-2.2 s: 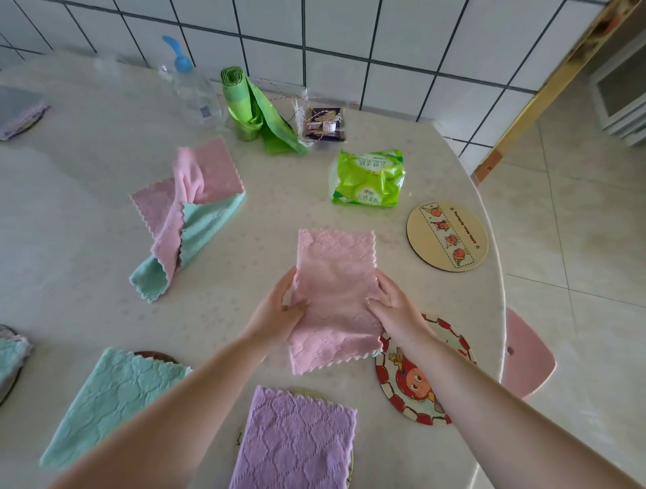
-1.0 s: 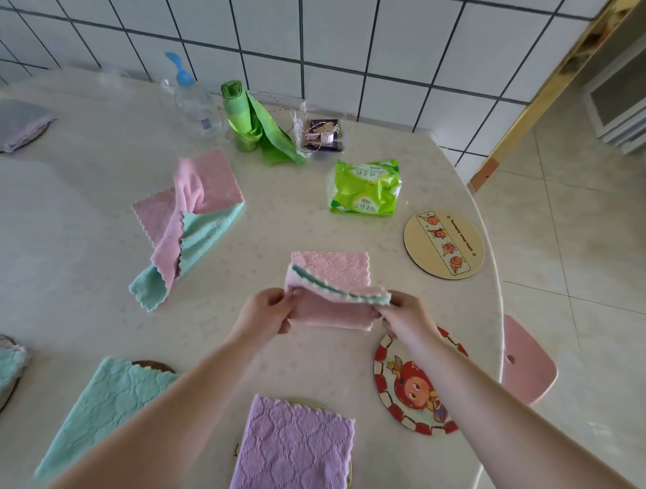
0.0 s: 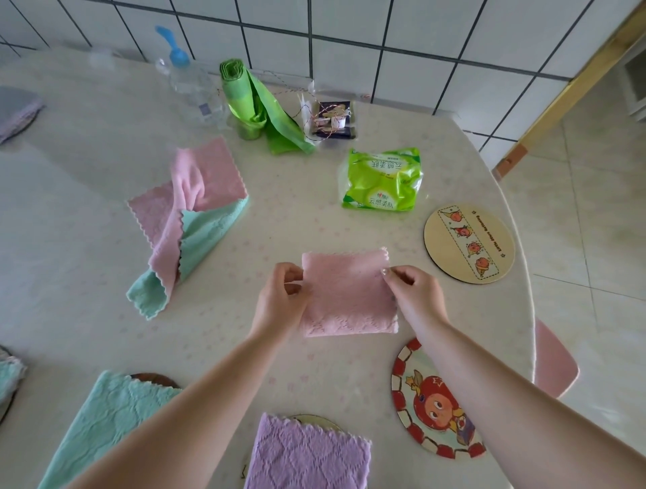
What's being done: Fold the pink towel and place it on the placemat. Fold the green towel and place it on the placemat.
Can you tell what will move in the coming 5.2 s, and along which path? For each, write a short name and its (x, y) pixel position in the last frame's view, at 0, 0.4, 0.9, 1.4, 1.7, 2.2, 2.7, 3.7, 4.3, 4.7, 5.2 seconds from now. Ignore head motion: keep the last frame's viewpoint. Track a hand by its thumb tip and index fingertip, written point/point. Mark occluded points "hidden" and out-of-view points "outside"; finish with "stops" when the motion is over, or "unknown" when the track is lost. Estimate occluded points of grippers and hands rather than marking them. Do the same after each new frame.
pink towel: (348, 292) (347, 291) (344, 292) (342, 299) (361, 315) (448, 401) (449, 394) (455, 385) stops
green towel with pink reverse: (187, 220) (187, 220) (187, 220) (187, 220) (187, 220) (187, 220) (187, 220) (187, 220) (187, 220) (182, 211) (165, 238)
left hand: (307, 283)/(306, 275) (315, 284)/(314, 264) (329, 297)/(320, 262) (304, 303)/(300, 287) (319, 313)/(319, 294) (389, 403)/(417, 381) (409, 406)/(416, 366) (202, 370)/(213, 358) (157, 348)/(171, 314) (158, 315)/(163, 274) (103, 281)/(112, 270)
right hand: (386, 268)/(381, 271) (387, 266)/(385, 260) (356, 301)/(364, 264) (378, 302)/(380, 289) (399, 315)/(404, 303) (496, 423)/(485, 402) (498, 417)/(491, 381) (281, 403)/(279, 367) (180, 326)/(183, 290) (195, 288)/(190, 279) (227, 303)/(210, 293)

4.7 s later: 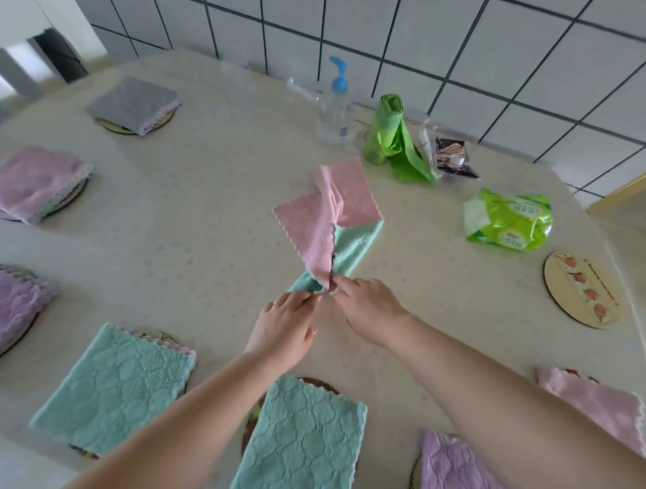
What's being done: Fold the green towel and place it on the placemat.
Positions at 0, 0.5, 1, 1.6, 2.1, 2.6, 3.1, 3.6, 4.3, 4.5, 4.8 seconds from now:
green towel with pink reverse: (331, 225) (337, 252) (393, 327) (449, 410) (492, 256) (437, 295) (415, 329) (412, 313) (412, 307) stops
left hand: (316, 323)/(322, 284) (306, 288)/(319, 279) (342, 332)/(347, 319) (417, 350)/(430, 335) (422, 155)/(419, 138) (349, 299)/(335, 294) (343, 312)/(333, 322) (358, 260)/(353, 266) (363, 257)/(349, 237) (410, 316)/(412, 292) (391, 323)/(392, 298)
right hand: (352, 301)/(338, 291) (394, 320)/(383, 309) (471, 348)/(460, 325) (614, 445)/(617, 431) outside (539, 343)/(540, 343) (494, 347)/(491, 349) (487, 298)/(485, 298) (488, 287)/(492, 276) (425, 316)/(426, 287) (432, 335)/(432, 309)

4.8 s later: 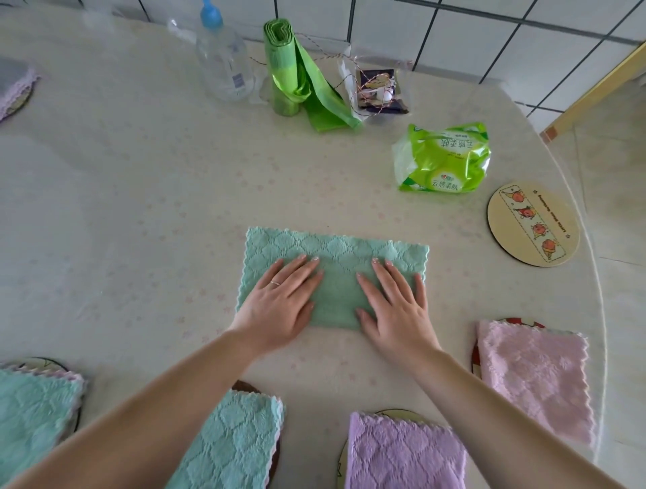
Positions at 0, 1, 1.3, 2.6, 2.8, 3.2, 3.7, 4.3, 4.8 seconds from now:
green towel with pink reverse: (334, 279) (330, 282) (325, 288) (324, 306) (326, 307) (328, 306) (330, 305) (330, 305) (323, 329)
left hand: (312, 301)/(315, 272) (319, 329)/(331, 322) (286, 307)/(295, 303) (281, 307)/(288, 299) (288, 303)/(274, 258) (295, 302)/(294, 267) (301, 306)/(307, 276) (304, 313)/(278, 265) (289, 321)/(282, 304)
right hand: (359, 307)/(362, 276) (349, 241)/(339, 239) (361, 258)/(351, 255) (355, 318)/(360, 332) (349, 316)/(353, 322) (364, 317)/(358, 280) (358, 318)/(361, 282) (363, 328)/(391, 288) (350, 335)/(363, 324)

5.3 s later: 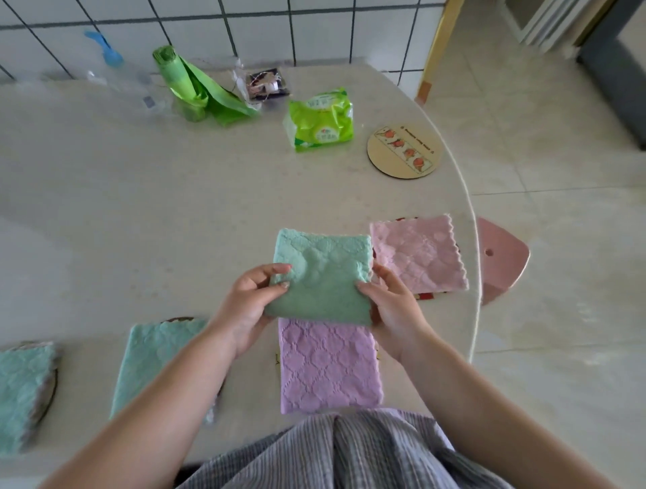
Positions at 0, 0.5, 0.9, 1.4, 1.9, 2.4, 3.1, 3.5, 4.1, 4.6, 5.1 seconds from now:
green towel with pink reverse: (322, 277) (465, 290) (452, 256) (427, 163) (406, 148) stops
left hand: (288, 288)/(291, 272) (427, 307)/(438, 283) (411, 268)/(425, 246) (397, 176)/(409, 152) (377, 154)/(379, 140) (409, 177)/(394, 162) (370, 241)/(367, 244) (380, 235)/(376, 240) (411, 279)/(406, 260) (304, 312)/(308, 298) (288, 363)/(280, 362)
right hand: (355, 284)/(357, 265) (505, 288)/(506, 250) (488, 256)/(484, 238) (455, 169)/(442, 154) (431, 155)/(421, 139) (429, 188)/(424, 162) (446, 228)/(450, 235) (447, 232)/(460, 238) (451, 287)/(433, 278) (436, 332)/(416, 323) (368, 360)/(368, 356)

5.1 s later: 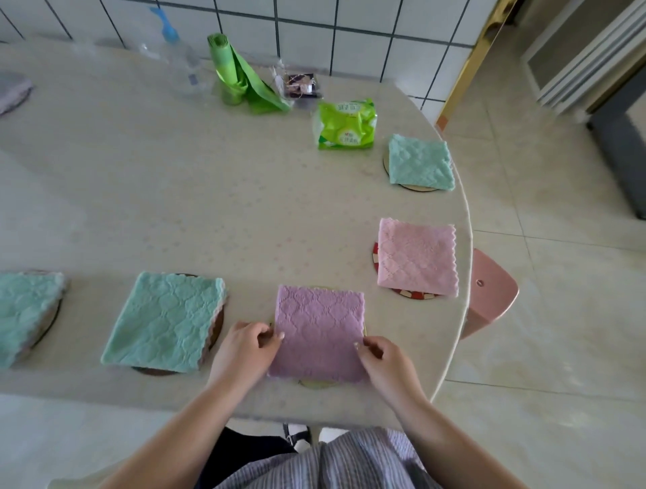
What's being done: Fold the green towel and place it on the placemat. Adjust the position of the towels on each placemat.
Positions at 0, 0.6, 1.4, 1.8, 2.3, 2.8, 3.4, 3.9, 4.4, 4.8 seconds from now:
folded purple towel: (319, 334) (318, 335) (341, 337) (341, 337) (341, 337) (341, 337) (341, 337) (341, 337) (341, 337) hidden
folded green towel: (167, 321) (167, 321) (175, 323) (176, 324) (181, 319) stops
folded green towel: (24, 313) (24, 313) (24, 313) (24, 313) (24, 313) (24, 313) (24, 324) (20, 322) outside outside
left hand: (279, 331)/(272, 331) (274, 332)/(272, 322) (125, 328)/(110, 337) (129, 323)/(116, 334) (140, 341)/(164, 296) (67, 306)/(81, 274) outside outside outside outside
right hand: (355, 342)/(354, 340) (366, 336)/(366, 331) (211, 330)/(216, 342) (207, 327)/(200, 340) (157, 322)/(189, 289) (148, 312)/(183, 282) (42, 313)/(64, 308) (45, 313)/(49, 317) (21, 286)/(34, 281) outside

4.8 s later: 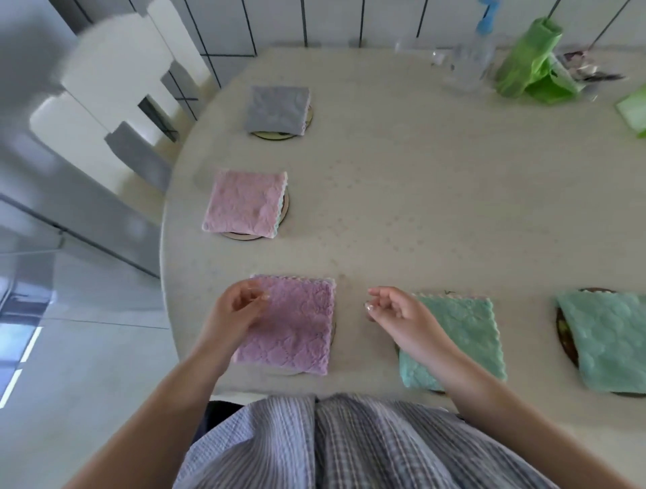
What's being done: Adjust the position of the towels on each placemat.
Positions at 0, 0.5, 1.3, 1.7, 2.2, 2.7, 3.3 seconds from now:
folded purple towel: (288, 323) (291, 322) (281, 325) (269, 306) (269, 306) (269, 306) hidden
folded pink towel: (246, 203) (246, 203) (246, 203) (246, 203) (246, 201) (237, 190) (237, 190)
left hand: (266, 296)/(263, 283) (255, 309)/(236, 317) (246, 299)/(241, 307) (209, 190)/(208, 185) (231, 178)/(226, 176) (223, 214)/(253, 200) (265, 145)/(279, 128)
right hand: (367, 307)/(364, 293) (323, 335)/(324, 343) (329, 322)/(329, 328) (279, 247)/(275, 237) (258, 232)/(274, 219) (238, 215)/(265, 212) (259, 134)/(287, 133)

